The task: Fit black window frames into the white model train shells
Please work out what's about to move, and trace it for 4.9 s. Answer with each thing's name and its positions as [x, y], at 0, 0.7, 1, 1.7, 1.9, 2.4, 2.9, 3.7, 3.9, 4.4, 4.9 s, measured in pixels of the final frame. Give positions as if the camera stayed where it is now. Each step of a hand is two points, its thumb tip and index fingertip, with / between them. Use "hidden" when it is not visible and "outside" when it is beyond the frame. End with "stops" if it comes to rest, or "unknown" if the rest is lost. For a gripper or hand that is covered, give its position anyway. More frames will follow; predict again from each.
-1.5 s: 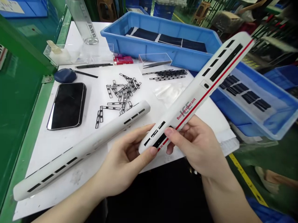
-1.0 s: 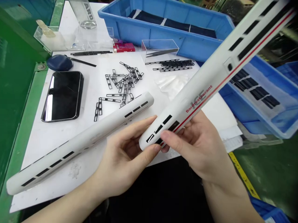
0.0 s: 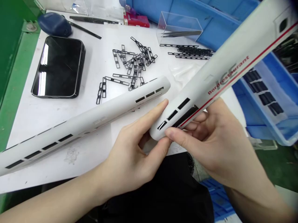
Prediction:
white ICE Bordrestaurant train shell: [230, 67] [240, 53] [248, 53] [232, 41] [233, 41] [236, 53] [232, 55] [225, 60] [221, 66] [230, 52] [225, 56]
black window strip: [184, 118] [191, 111] [194, 111] [185, 105] [188, 105] [212, 102] [181, 111] [177, 115] [178, 117] [178, 121] [181, 119]
left hand: [173, 143]/[173, 103] [181, 147]/[194, 106] [180, 146]/[188, 105] [177, 143]/[175, 99] [178, 139]/[176, 97] [170, 128]/[169, 97] [170, 142]/[171, 99] [169, 135]/[170, 105] [174, 132]/[173, 109] [174, 131]/[175, 103] [173, 136]/[173, 105]
right hand: [161, 139]/[182, 100] [177, 121]/[181, 105] [178, 119]/[188, 104] [195, 100]/[202, 77] [195, 101]/[210, 82] [222, 91]/[247, 77] [191, 100]/[204, 87] [187, 104]/[195, 96] [186, 105]/[195, 102] [184, 120]/[228, 97] [169, 124]/[180, 95]

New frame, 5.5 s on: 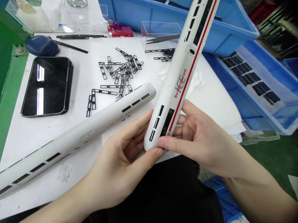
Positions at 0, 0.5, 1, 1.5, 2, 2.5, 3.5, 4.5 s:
white ICE Bordrestaurant train shell: [183, 68] [197, 60] [212, 55] [205, 56] [207, 38] [172, 72] [148, 71] [147, 80]
black window strip: [167, 124] [166, 128] [167, 131] [167, 127] [167, 131] [157, 162] [165, 148] [168, 144]
left hand: [166, 152]/[161, 108] [164, 148]/[159, 108] [162, 143]/[161, 109] [162, 143]/[163, 109] [163, 148]/[163, 110] [158, 145]/[166, 116] [165, 154]/[143, 99] [173, 152]/[142, 104]
right hand: [156, 143]/[157, 108] [160, 134]/[161, 111] [164, 131]/[168, 115] [170, 125]/[160, 103] [176, 123]/[161, 103] [168, 145]/[161, 163] [167, 167]/[166, 121] [169, 168]/[163, 136]

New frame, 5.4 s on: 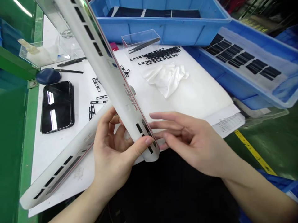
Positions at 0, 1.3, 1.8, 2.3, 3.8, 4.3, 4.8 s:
white ICE Bordrestaurant train shell: [116, 81] [152, 72] [155, 71] [132, 78] [127, 98] [142, 109] [143, 98]
black window strip: [149, 133] [160, 143] [162, 142] [159, 141] [58, 34] [148, 63] [168, 88]
left hand: [153, 138]/[127, 108] [154, 145]/[141, 106] [156, 144]/[143, 109] [142, 128]/[131, 103] [142, 133]/[142, 114] [147, 137]/[154, 117] unknown
right hand: [160, 136]/[146, 118] [152, 166]/[148, 154] [147, 165]/[139, 149] [155, 136]/[154, 133] [45, 28]/[54, 31] [142, 47]/[150, 69] [156, 86]/[154, 95]

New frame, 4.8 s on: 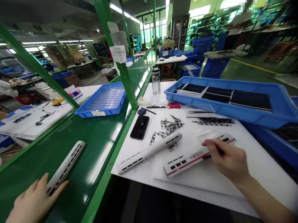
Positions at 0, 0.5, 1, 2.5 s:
white ICE Bordrestaurant train shell: [198, 155] [198, 155] [198, 155] [210, 166]
white train shell with many windows: [103, 136] [120, 128] [162, 113] [162, 117]
black window strip: [215, 147] [254, 187] [263, 201] [205, 170]
right hand: [206, 142]/[202, 146] [240, 173]/[234, 175] [260, 194]/[250, 198] [211, 172]/[211, 173]

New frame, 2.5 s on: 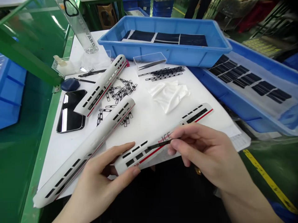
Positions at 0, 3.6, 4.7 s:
black window strip: [161, 144] [87, 78] [87, 78]
right hand: [168, 142]/[168, 142] [157, 147]/[156, 151] [146, 148]/[146, 143]

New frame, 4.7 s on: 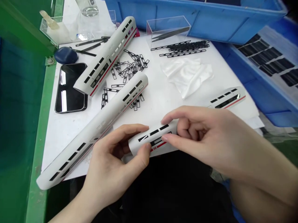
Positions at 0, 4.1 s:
white ICE Bordrestaurant train shell: [189, 120] [180, 120]
left hand: [150, 142]/[149, 130] [143, 143]/[137, 129]
right hand: [163, 135]/[163, 129] [263, 130]/[253, 127]

